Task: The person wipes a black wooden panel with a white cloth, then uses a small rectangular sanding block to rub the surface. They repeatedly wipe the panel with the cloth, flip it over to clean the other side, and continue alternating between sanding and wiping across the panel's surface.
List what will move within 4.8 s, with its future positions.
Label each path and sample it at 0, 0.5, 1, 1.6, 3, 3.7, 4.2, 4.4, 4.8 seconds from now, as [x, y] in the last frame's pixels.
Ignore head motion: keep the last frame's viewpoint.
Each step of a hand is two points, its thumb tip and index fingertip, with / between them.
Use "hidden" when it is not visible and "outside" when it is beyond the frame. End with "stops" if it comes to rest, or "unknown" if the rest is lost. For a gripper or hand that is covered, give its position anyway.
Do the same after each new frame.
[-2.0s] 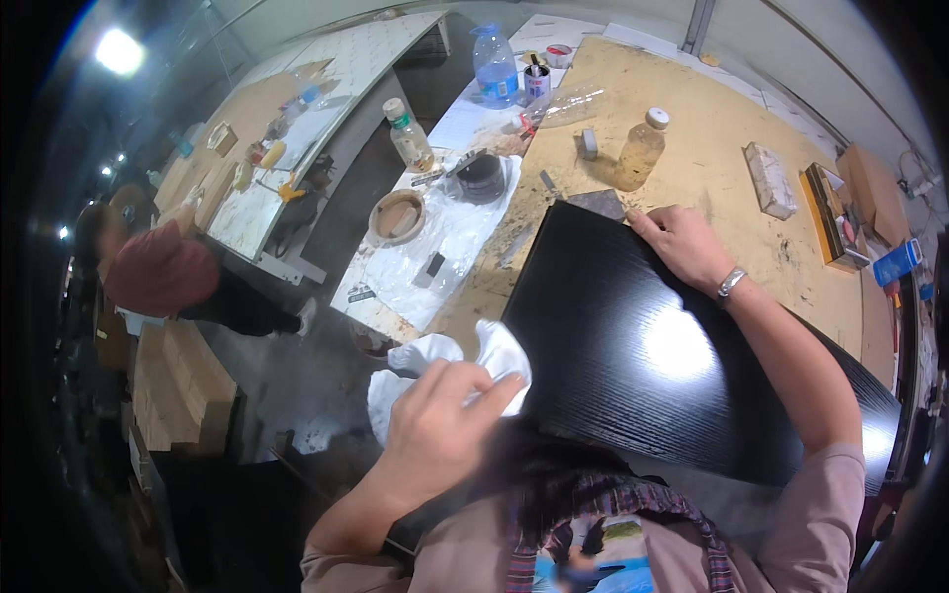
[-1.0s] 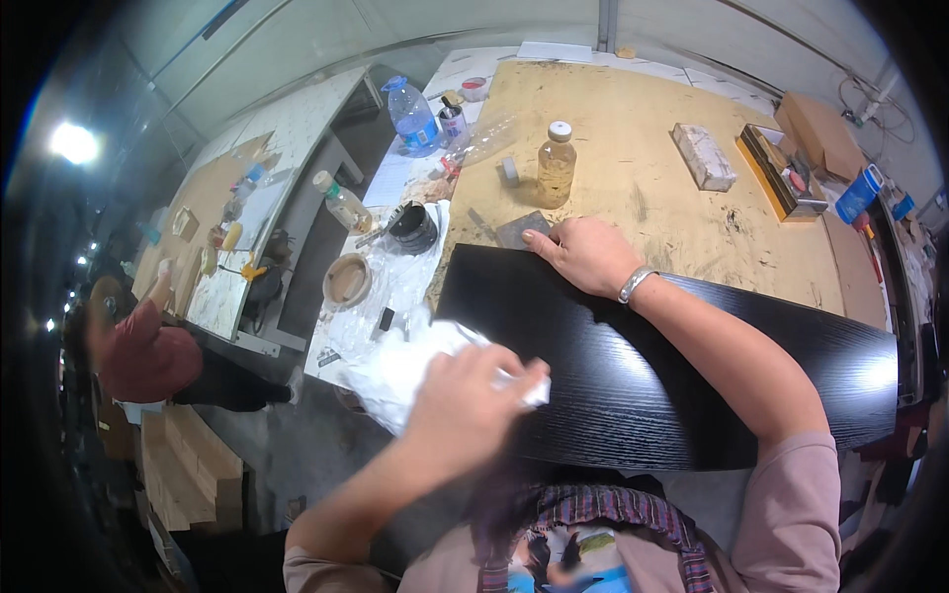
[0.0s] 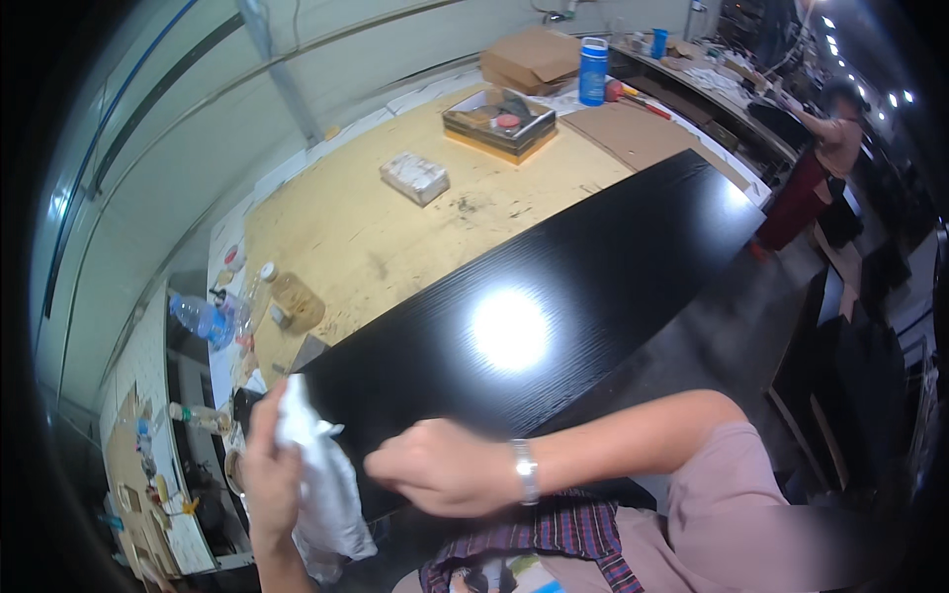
white cloth: [322, 482] [407, 327] [397, 325] [537, 297] [684, 204] [643, 198] [429, 536] [632, 324] [480, 506]
left hand: [304, 448]/[287, 399] [489, 270]/[523, 244] [454, 271]/[500, 251] [645, 362]/[665, 304] [707, 213]/[716, 194] [697, 205]/[692, 179] [379, 426]/[365, 418] [657, 272]/[649, 241] [411, 493]/[387, 478]
right hand: [401, 478]/[403, 474] [601, 374]/[603, 350] [593, 378]/[603, 353] [732, 238]/[732, 226] [744, 263]/[741, 245] [739, 263]/[737, 256] [750, 243]/[746, 238] [730, 243]/[725, 242] [725, 242]/[713, 241]

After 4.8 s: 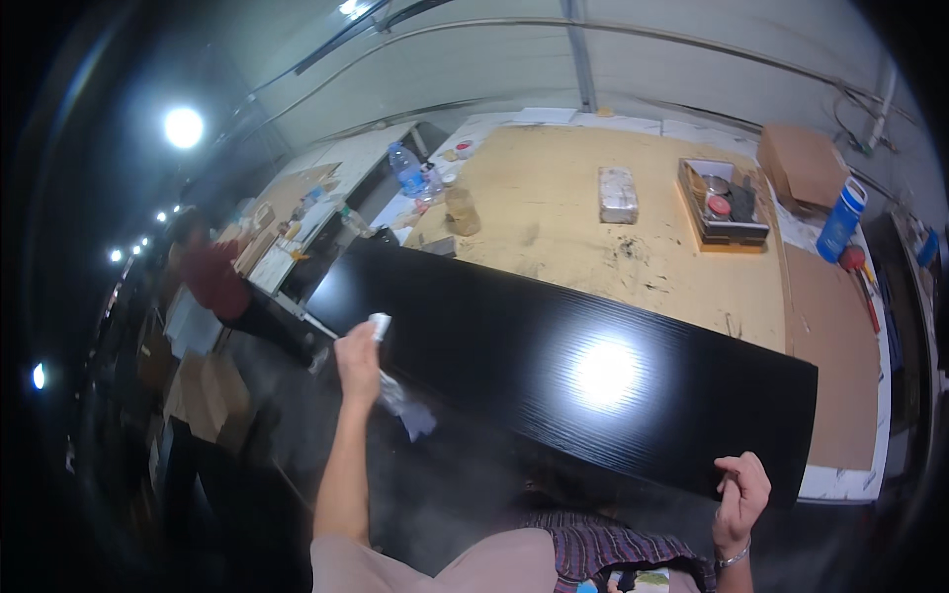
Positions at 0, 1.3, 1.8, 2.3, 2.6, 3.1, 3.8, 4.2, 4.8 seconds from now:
white cloth: [393, 388] [417, 270] [416, 295] [312, 244] [394, 334] [399, 332] [398, 367] [436, 415] [483, 431]
long black wooden panel: [541, 359] [605, 381] [602, 406] [587, 314] [570, 283] [565, 297] [555, 268] [588, 259] [573, 267]
left hand: [375, 341]/[378, 324] [500, 284]/[516, 261] [462, 277]/[476, 264] [322, 295]/[325, 273] [381, 348]/[388, 328] [420, 383]/[436, 370] [410, 401]/[428, 386] [444, 399]/[456, 389] [491, 428]/[515, 403]
right hand: [730, 481]/[719, 466] [593, 446]/[597, 406] [583, 458]/[588, 440] [606, 250]/[637, 231] [623, 267]/[654, 242] [629, 282]/[651, 242] [641, 248]/[663, 211] [634, 219]/[656, 200] [655, 231]/[677, 223]

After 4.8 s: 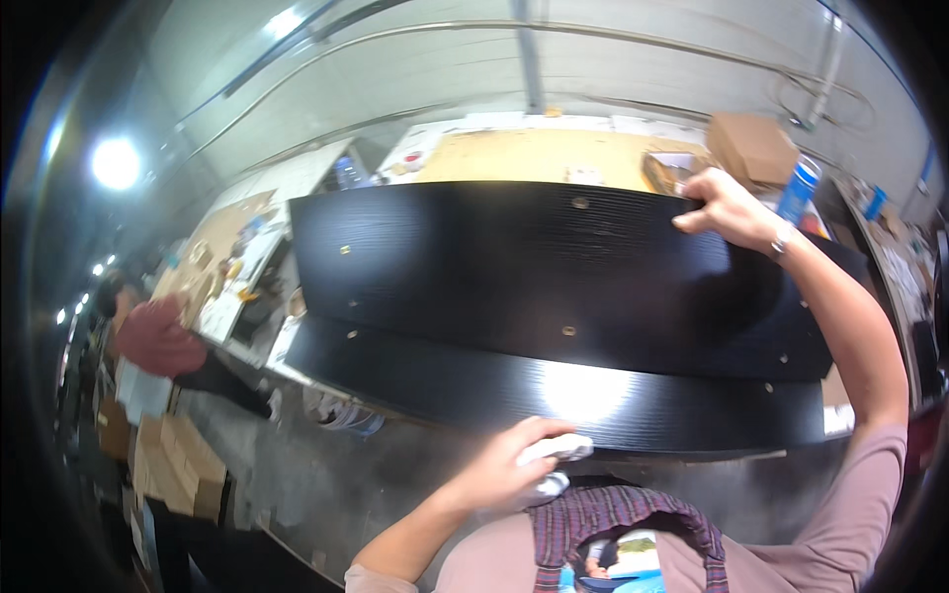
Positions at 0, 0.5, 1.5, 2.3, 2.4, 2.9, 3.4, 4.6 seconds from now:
white cloth: [549, 467] [598, 435] [731, 455] [470, 219] [599, 269] [786, 524] [632, 403] [447, 231]
long black wooden panel: [571, 274] [561, 272] [578, 290] [578, 320] [582, 335] [599, 333] [570, 324] [590, 328]
left hand: [558, 462]/[572, 428] [624, 410]/[649, 355] [751, 430]/[790, 376] [477, 252]/[470, 246] [597, 308]/[598, 297] [799, 502]/[804, 493] [554, 377]/[560, 362] [409, 267]/[414, 258]
right hand: [676, 227]/[690, 217] [676, 230]/[688, 216] [659, 247]/[680, 241] [652, 280]/[677, 281] [663, 282]/[682, 284] [642, 281]/[661, 277] [662, 265]/[689, 281] [708, 292]/[733, 307]

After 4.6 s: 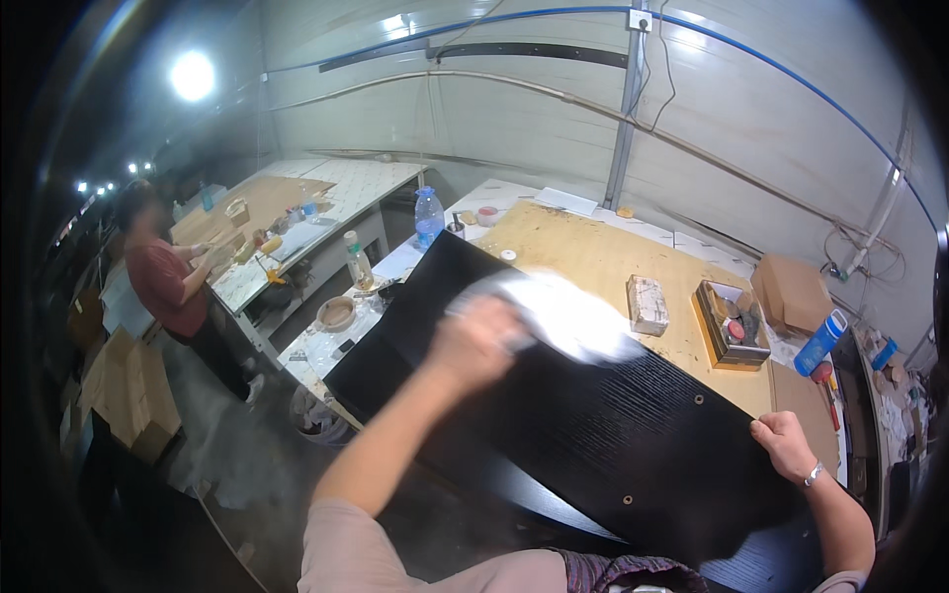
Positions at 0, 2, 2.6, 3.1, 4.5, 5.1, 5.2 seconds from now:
white cloth: [552, 314] [812, 476] [792, 470] [780, 453] [777, 454] [803, 562] [818, 533]
long black wooden panel: [638, 437] [632, 475] [666, 493] [664, 493] [655, 495] [659, 480] [661, 491]
left hand: [502, 336]/[508, 328] [766, 529]/[789, 532] [796, 469]/[803, 460] [783, 470]/[781, 464] [782, 468]/[782, 462] [777, 573]/[785, 584] [810, 540]/[816, 542]
right hand: [748, 428]/[762, 443] [665, 413]/[667, 421] [684, 398]/[677, 384] [680, 401]/[675, 389] [663, 407]/[662, 409] stops

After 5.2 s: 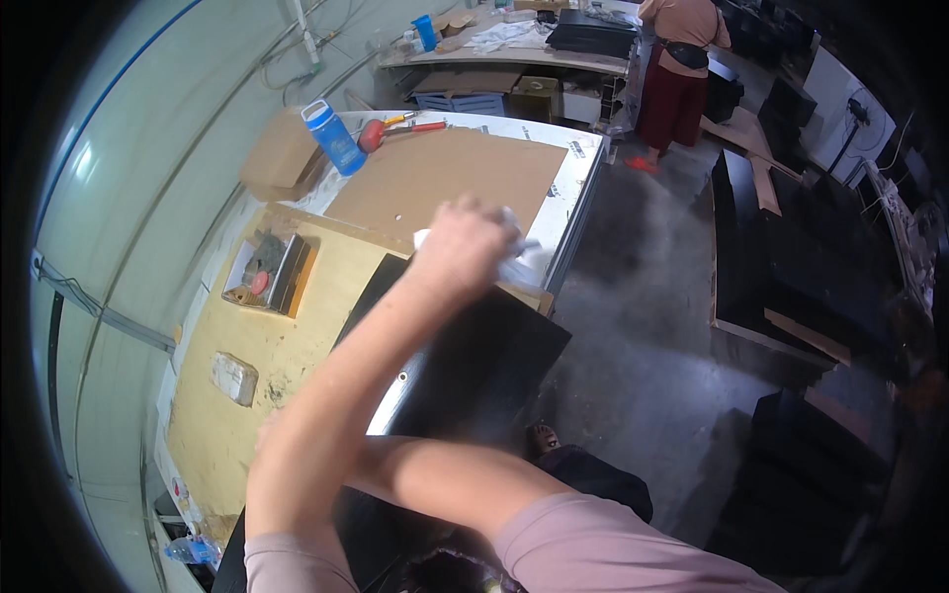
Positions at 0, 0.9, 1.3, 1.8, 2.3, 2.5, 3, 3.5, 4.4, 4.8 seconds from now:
white cloth: [504, 252] [548, 312] [550, 314] [551, 321] [491, 286] [487, 298] [250, 571] outside [334, 382] [330, 389]
long black wooden panel: [385, 452] [392, 458] [395, 462] [395, 466] [348, 495] [323, 529] [317, 517] [302, 526] [499, 157] [498, 196]
left hand: [508, 270]/[520, 253] [550, 343]/[554, 314] [552, 345]/[554, 314] [548, 350]/[555, 316] [577, 317]/[560, 295] [534, 344]/[515, 321] outside/[274, 587] outside [335, 424]/[331, 415] [332, 437]/[332, 433]
right hand: [279, 462]/[290, 462] [272, 458]/[282, 459] [269, 455]/[281, 458] [279, 460]/[286, 459] [286, 463]/[296, 461] [279, 452]/[308, 437] [285, 431]/[318, 416] [240, 462]/[279, 437] [572, 120]/[597, 138] [552, 175]/[566, 186]

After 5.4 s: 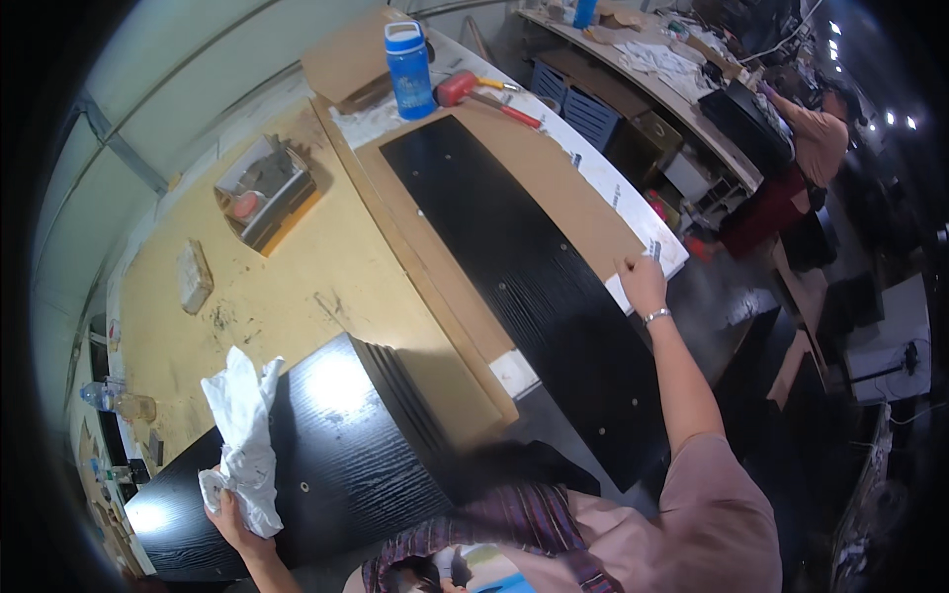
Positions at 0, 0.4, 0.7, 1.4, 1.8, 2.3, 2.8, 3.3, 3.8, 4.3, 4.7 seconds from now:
white cloth: [243, 437] [184, 471] [318, 452] [168, 580] [154, 523] [154, 512] [157, 529] [155, 520] [156, 521] [160, 522] [204, 469]
left hand: [221, 490]/[223, 466] [155, 532]/[150, 498] [390, 516]/[367, 482] [192, 578]/[176, 560] [197, 515]/[175, 495] [186, 504]/[172, 491] [173, 523]/[162, 516] [183, 526]/[167, 515] [184, 530]/[167, 518] [196, 520]/[174, 502] [255, 507]/[246, 482]
right hand: [614, 263]/[623, 275] [554, 301]/[555, 304] [417, 431]/[394, 377] [446, 413]/[438, 372] [435, 418]/[426, 385] [435, 422]/[433, 390] [237, 490]/[236, 477] [208, 475]/[213, 466] [203, 501]/[203, 491] [225, 391]/[223, 371] [328, 275]/[358, 267]

